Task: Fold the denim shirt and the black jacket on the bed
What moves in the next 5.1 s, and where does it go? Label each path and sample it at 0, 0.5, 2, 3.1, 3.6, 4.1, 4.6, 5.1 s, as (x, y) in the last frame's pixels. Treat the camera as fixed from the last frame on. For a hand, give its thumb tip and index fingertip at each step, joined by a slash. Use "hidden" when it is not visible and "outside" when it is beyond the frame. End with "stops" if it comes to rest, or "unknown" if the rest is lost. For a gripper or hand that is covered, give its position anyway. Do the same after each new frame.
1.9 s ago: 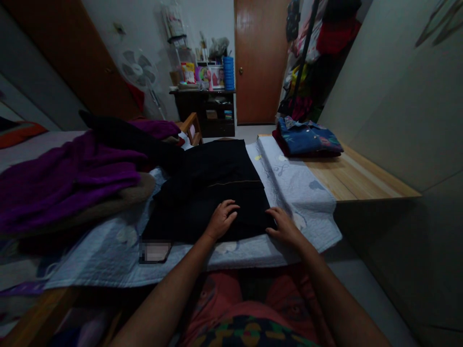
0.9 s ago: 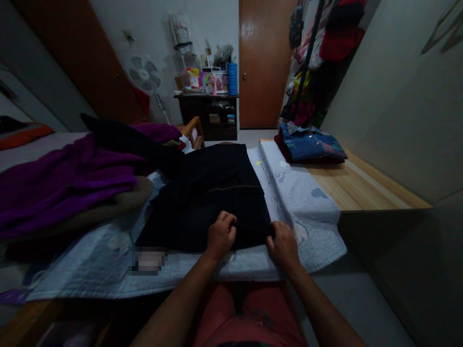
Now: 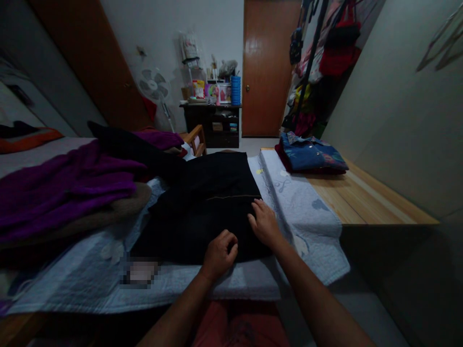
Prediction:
left hand: (236, 244)/(237, 247) (236, 242)/(236, 248) (187, 215)/(179, 203) (186, 216)/(187, 206) (194, 206)/(194, 197) (233, 187)/(233, 181) (234, 193)/(234, 184) (234, 194)/(234, 184)
right hand: (251, 215)/(251, 206) (240, 218)/(244, 203) (238, 220)/(242, 204) (240, 188)/(241, 188) (235, 190)/(238, 183) (241, 187)/(238, 185) (236, 175)/(238, 172) (235, 170)/(240, 165)

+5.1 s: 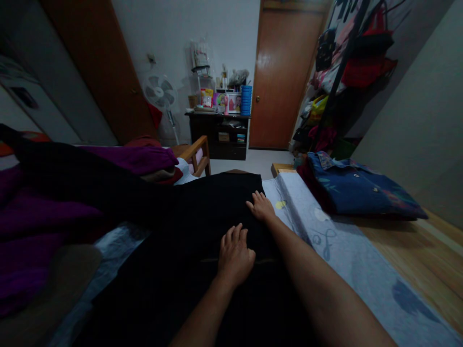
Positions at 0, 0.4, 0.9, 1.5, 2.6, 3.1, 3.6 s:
left hand: (246, 250)/(247, 230) (246, 251)/(248, 230) (247, 251)/(248, 230) (255, 250)/(257, 232) stops
right hand: (247, 202)/(253, 194) (249, 194)/(254, 187) (258, 182)/(256, 175) (260, 179)/(259, 176) (265, 191)/(267, 188) (262, 191)/(265, 191) (259, 188)/(258, 183)

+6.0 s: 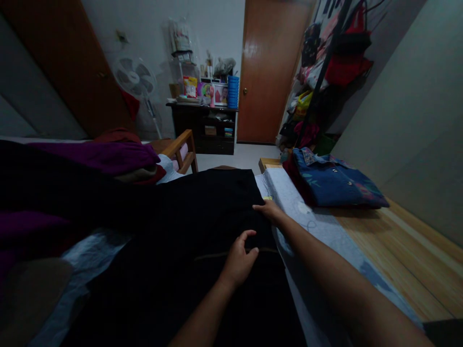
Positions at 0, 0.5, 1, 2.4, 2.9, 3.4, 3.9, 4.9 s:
black jacket: (197, 256) (196, 262) (196, 268) (193, 283) (194, 290) (197, 287) (196, 286) (193, 280)
left hand: (258, 249)/(256, 232) (258, 247)/(256, 234) (256, 248)/(255, 234) (196, 279)/(195, 253) (138, 296)/(149, 278) (133, 307)/(112, 292) (119, 300)/(120, 291) (100, 267)/(94, 260)
right hand: (251, 206)/(252, 206) (257, 221)/(260, 215) (262, 232)/(269, 220) (242, 263)/(245, 240) (238, 280)/(239, 250) (240, 241)/(241, 223) (236, 247)/(238, 229) (207, 237)/(215, 218)

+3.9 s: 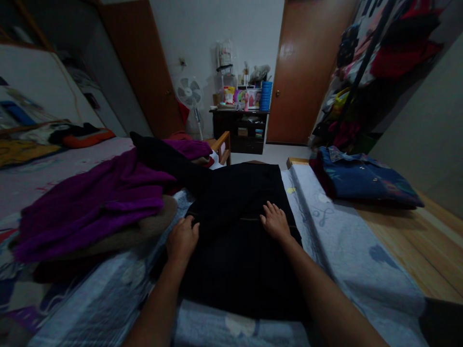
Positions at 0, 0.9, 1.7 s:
left hand: (197, 223)/(196, 221) (194, 200)/(189, 198) (205, 194)/(199, 189)
right hand: (261, 216)/(263, 206) (241, 206)/(246, 196) (229, 214)/(224, 203)

